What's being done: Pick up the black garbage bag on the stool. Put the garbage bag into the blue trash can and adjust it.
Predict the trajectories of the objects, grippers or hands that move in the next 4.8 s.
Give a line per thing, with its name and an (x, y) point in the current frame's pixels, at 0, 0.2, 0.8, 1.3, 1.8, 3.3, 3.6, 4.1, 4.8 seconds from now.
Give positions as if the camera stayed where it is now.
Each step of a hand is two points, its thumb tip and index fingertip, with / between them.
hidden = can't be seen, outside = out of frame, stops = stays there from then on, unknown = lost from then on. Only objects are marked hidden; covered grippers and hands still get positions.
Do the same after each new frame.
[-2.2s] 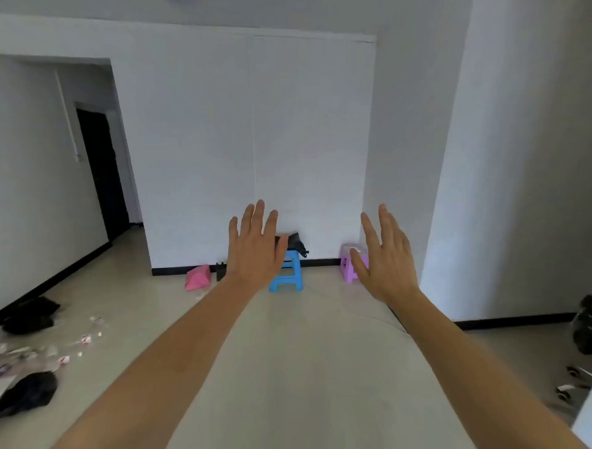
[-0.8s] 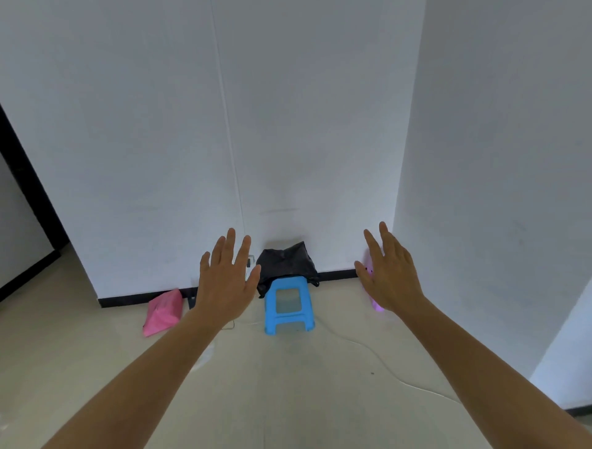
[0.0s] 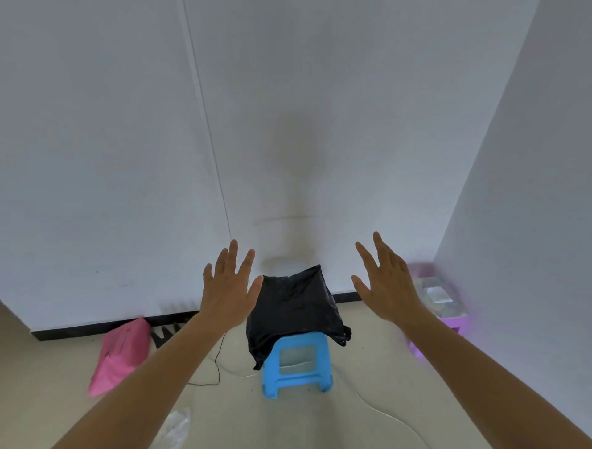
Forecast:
black garbage bag: (294, 305) (294, 305) (294, 305) (291, 296) (307, 284) hidden hidden hidden hidden
left hand: (259, 276)/(249, 249) (269, 256)/(259, 242) (279, 323)/(272, 310) (271, 316)/(272, 317) (278, 290)/(282, 288) unknown
right hand: (356, 277)/(361, 245) (338, 258)/(343, 234) (314, 323)/(316, 305) (315, 313)/(313, 310) (337, 293)/(337, 288) unknown

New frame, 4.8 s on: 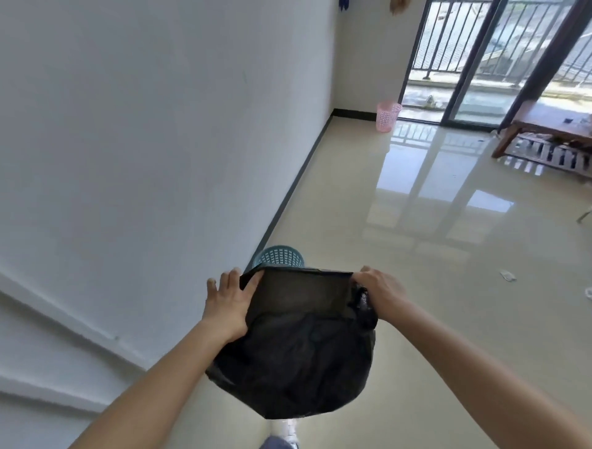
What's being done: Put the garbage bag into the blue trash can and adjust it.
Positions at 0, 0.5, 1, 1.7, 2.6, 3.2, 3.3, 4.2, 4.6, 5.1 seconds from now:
black garbage bag: (298, 344) (295, 185) (297, 184) (277, 254) (282, 274) (288, 278) (286, 273) (278, 269) (279, 262) (278, 259)
left hand: (251, 320)/(257, 265) (259, 192)/(249, 174) (277, 217)/(262, 198) (274, 279)/(265, 268) (273, 275)/(272, 278) (270, 275)/(274, 272) (266, 267)/(267, 264) (259, 263)/(255, 269) (255, 263)/(253, 269) (293, 261)/(284, 249)
right hand: (365, 292)/(354, 288) (328, 182)/(316, 169) (315, 172)/(311, 172) (295, 260)/(295, 260) (283, 275)/(287, 271) (286, 271)/(290, 270) (284, 263)/(287, 262) (278, 250)/(283, 248) (288, 240)/(295, 246) (297, 239)/(299, 251)

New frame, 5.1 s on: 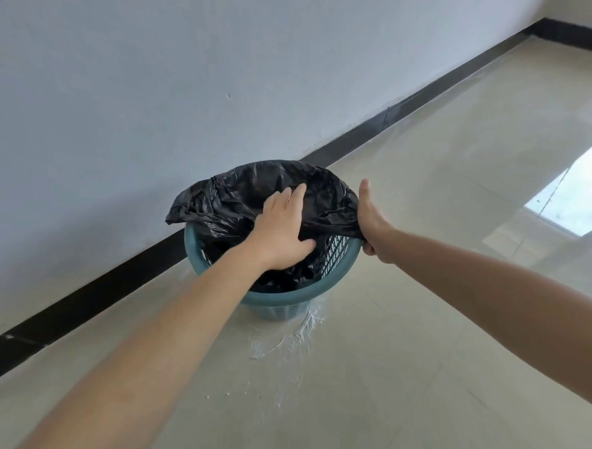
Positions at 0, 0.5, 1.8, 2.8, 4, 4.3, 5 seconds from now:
black garbage bag: (259, 208) (277, 224) (257, 231) (264, 227) (257, 218) (262, 222) (238, 161)
left hand: (315, 240)/(304, 190) (347, 285)/(351, 288) (227, 222)/(195, 204) (206, 244)/(176, 227) (261, 263)/(251, 250) (224, 211)/(197, 190) (184, 133)/(158, 92)
right hand: (362, 178)/(351, 220) (364, 209)/(361, 210) (357, 218)/(352, 176) (270, 298)/(272, 297) (321, 222)/(343, 198) (313, 205)/(307, 170) (294, 140)/(308, 91)

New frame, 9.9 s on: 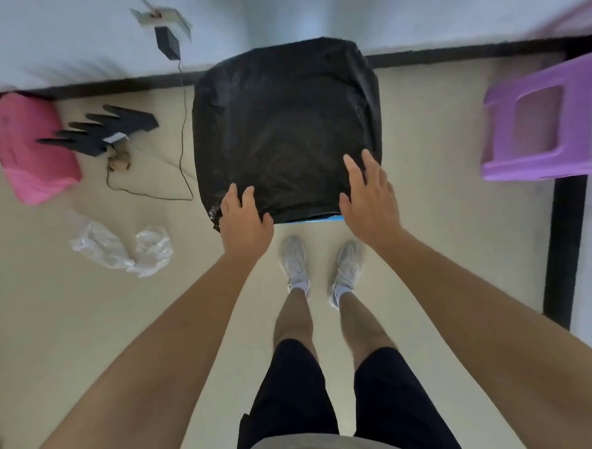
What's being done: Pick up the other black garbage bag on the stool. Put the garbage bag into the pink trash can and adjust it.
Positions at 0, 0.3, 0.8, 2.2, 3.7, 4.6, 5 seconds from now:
black garbage bag: (287, 130) (290, 113) outside outside outside outside outside
left hand: (264, 215)/(250, 193) (256, 184)/(255, 185) unknown
right hand: (345, 193)/(351, 161) (360, 163)/(362, 162) outside outside outside outside outside

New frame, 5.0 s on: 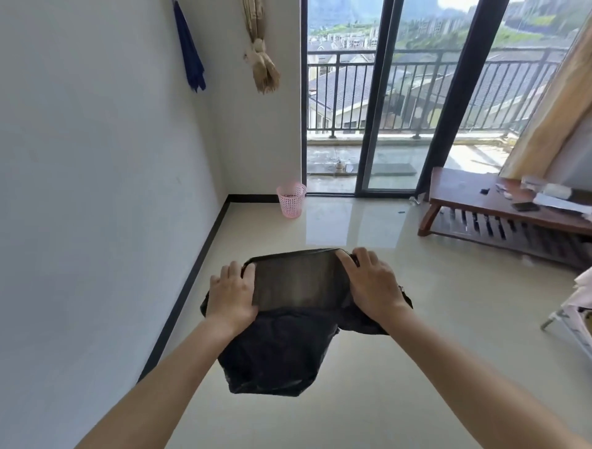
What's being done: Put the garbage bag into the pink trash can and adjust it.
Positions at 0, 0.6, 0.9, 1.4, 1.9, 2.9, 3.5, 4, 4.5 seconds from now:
black garbage bag: (289, 319) (326, 186) (309, 139) (298, 141) (300, 146) (287, 171) (292, 184) (289, 191) (288, 193)
left hand: (255, 303)/(250, 266) (300, 161)/(298, 160) (286, 135)/(288, 124) (276, 132)/(281, 125) (288, 135)/(284, 135) (274, 173)/(278, 166) (285, 184)/(286, 176) (282, 189)/(284, 183) (279, 187)/(278, 185)
right hand: (366, 296)/(346, 261) (353, 168)/(349, 147) (331, 136)/(330, 119) (324, 130)/(319, 124) (320, 140)/(322, 144) (301, 170)/(300, 169) (302, 180)/(301, 176) (297, 187)/(296, 183) (295, 190)/(298, 194)

